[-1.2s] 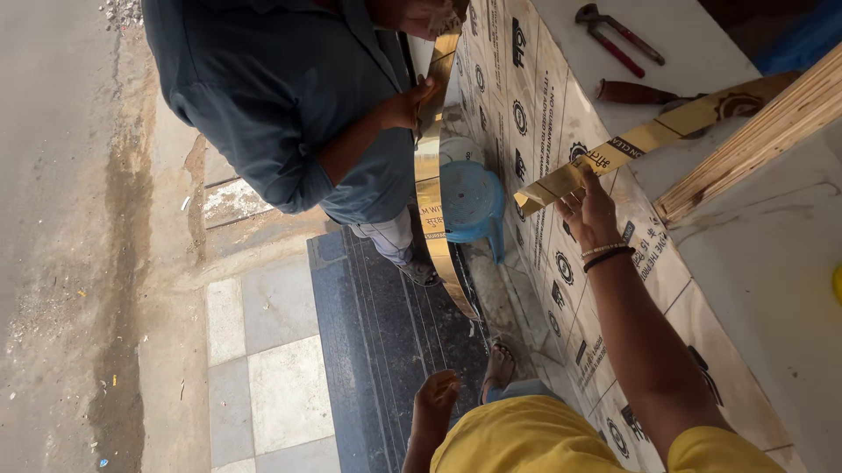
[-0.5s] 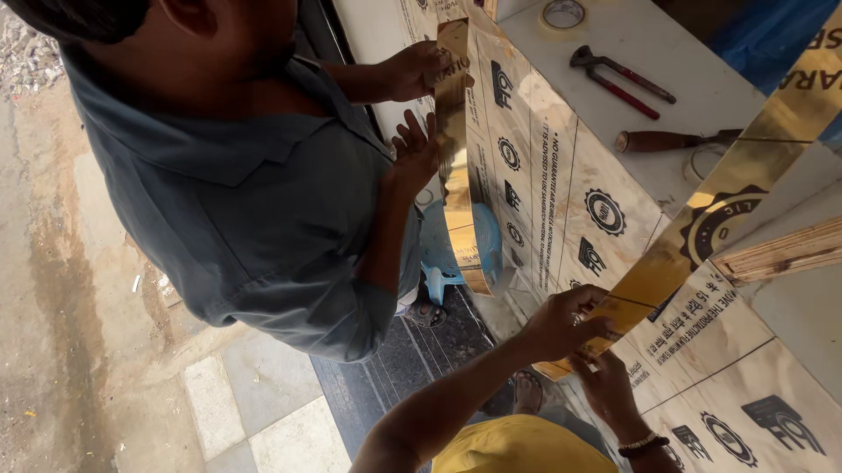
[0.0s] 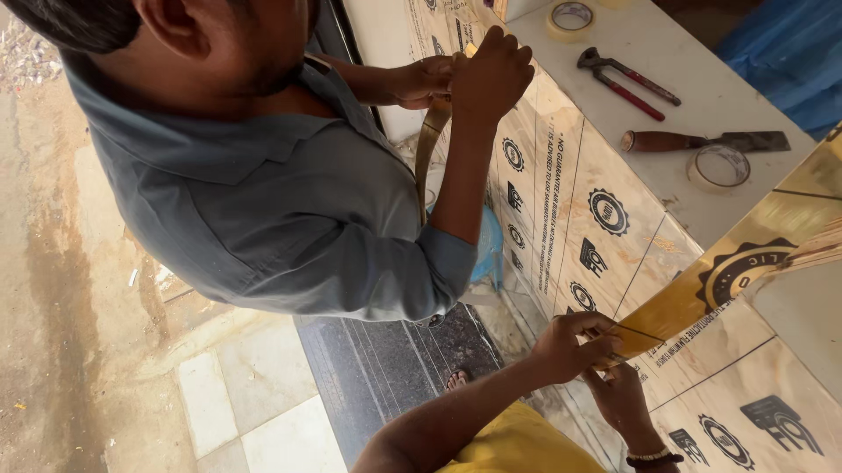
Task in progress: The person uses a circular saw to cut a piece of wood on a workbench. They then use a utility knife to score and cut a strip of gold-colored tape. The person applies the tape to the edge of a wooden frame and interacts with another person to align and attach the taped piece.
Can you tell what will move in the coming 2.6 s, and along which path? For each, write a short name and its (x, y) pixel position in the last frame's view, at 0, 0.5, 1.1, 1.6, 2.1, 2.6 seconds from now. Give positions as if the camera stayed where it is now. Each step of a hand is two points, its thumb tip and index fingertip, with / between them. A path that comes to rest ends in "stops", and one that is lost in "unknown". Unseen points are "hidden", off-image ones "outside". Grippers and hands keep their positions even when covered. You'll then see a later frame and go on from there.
long gold strip with black printed logo: (691, 297) (596, 282) (556, 277) (557, 279) (571, 287) (560, 285)
left hand: (615, 345)/(613, 337) (537, 326)/(539, 318) (514, 246)/(517, 238) (530, 124)/(533, 116) (521, 290)/(523, 283) (505, 312)/(509, 304)
right hand: (582, 369)/(584, 362) (664, 281)/(662, 275) (563, 201)/(563, 204) (483, 63)/(491, 45) (468, 65)/(487, 64) (504, 39)/(509, 51)

